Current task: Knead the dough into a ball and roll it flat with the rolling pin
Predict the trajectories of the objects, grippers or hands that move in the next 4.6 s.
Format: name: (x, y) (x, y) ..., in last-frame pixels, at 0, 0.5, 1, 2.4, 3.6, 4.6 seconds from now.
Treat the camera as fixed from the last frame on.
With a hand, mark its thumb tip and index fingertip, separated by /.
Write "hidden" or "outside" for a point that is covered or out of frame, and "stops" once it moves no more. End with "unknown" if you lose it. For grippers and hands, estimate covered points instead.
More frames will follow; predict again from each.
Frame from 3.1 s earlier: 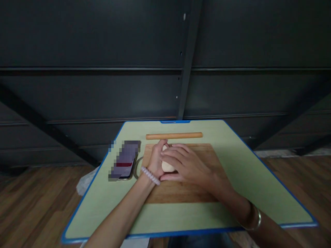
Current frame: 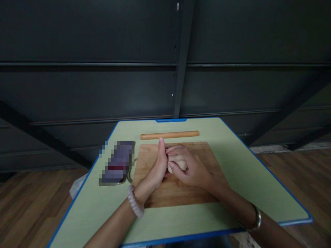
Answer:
pale lump of dough: (177, 164) (183, 164) (184, 170) (174, 155) (167, 163) (173, 153)
left hand: (163, 140)/(176, 155) (169, 144)/(175, 147) (174, 151)/(176, 155) (168, 142)/(173, 146) (164, 142)/(170, 148) (178, 146)/(178, 146)
right hand: (172, 163)/(167, 157) (175, 161)/(169, 157) (179, 160)/(180, 174) (167, 161)/(168, 143) (162, 181)/(162, 147) (169, 167)/(170, 145)

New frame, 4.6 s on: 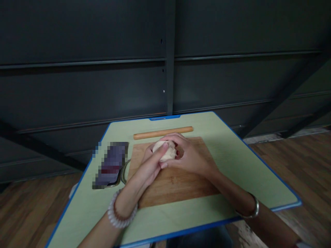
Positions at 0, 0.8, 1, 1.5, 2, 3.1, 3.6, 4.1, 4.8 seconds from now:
pale lump of dough: (164, 151) (161, 153) (163, 156) (165, 157) (165, 156) (163, 143) (165, 145) (167, 153) (167, 141)
right hand: (161, 165)/(160, 143) (161, 159)/(170, 162) (161, 160)/(171, 166) (166, 154)/(173, 164) (165, 148)/(171, 161) (171, 147)/(174, 149) (168, 150)/(173, 153) (165, 156)/(170, 159) (171, 140)/(172, 151)

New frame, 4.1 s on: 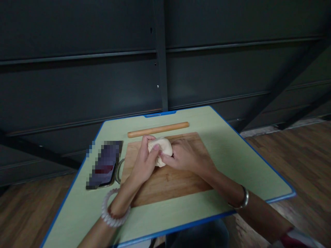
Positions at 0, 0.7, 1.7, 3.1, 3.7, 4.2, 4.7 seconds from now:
pale lump of dough: (160, 150) (160, 139) (158, 144) (152, 150) (154, 161) (155, 163) (148, 165)
left hand: (157, 143)/(156, 143) (156, 140)/(157, 135) (171, 153)/(154, 124) unknown
right hand: (158, 154)/(164, 157) (163, 137)/(166, 148) (165, 135)/(165, 154) (160, 150)/(154, 147) (162, 157)/(168, 150) (171, 137)/(174, 138) (167, 141)/(170, 141)

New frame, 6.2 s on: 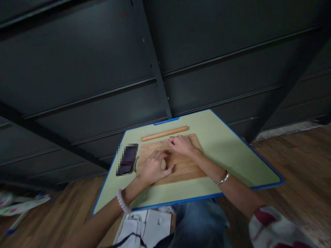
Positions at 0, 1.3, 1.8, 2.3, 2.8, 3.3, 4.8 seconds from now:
pale lump of dough: (162, 164) (164, 167) (170, 169) (158, 163) (157, 164) (160, 156) (168, 162)
left hand: (172, 166)/(168, 160) (170, 166)/(172, 163) (178, 167)/(175, 170) (158, 147)/(160, 154) (157, 158)/(158, 156) (167, 150)/(165, 155) (176, 166)/(174, 158)

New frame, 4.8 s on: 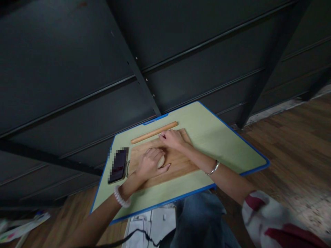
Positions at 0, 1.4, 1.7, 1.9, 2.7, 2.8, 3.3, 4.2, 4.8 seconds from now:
pale lump of dough: (159, 161) (145, 163) (148, 161) (151, 160) (145, 161) stops
left hand: (168, 163)/(165, 156) (149, 167)/(152, 155) (156, 162)/(153, 159) (155, 156)/(154, 157) (140, 159)/(146, 155) (150, 159)/(153, 157) (152, 162)/(150, 161) unknown

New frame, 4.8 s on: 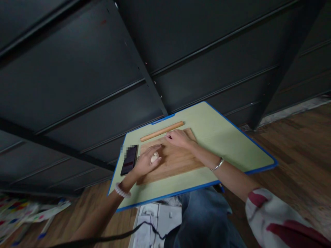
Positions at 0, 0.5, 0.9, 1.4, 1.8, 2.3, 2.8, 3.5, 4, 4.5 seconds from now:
pale lump of dough: (154, 158) (157, 159) (152, 153) (153, 160) (156, 163) (164, 166) (158, 155) (157, 154) (167, 158) (160, 150)
left hand: (160, 158)/(162, 147) (163, 155)/(163, 161) (148, 143)/(152, 148) (151, 152)/(152, 151) (159, 159)/(163, 153) (170, 163)/(168, 168) (153, 144)/(157, 151) (162, 150)/(161, 151) (171, 154)/(169, 159) (155, 138)/(158, 144)

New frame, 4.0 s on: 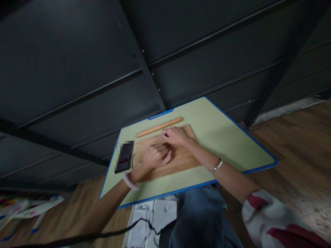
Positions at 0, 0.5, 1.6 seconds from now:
pale lump of dough: (164, 156) (157, 147) (161, 153)
left hand: (169, 152)/(166, 157) (152, 135)/(155, 141) (167, 150)/(165, 156)

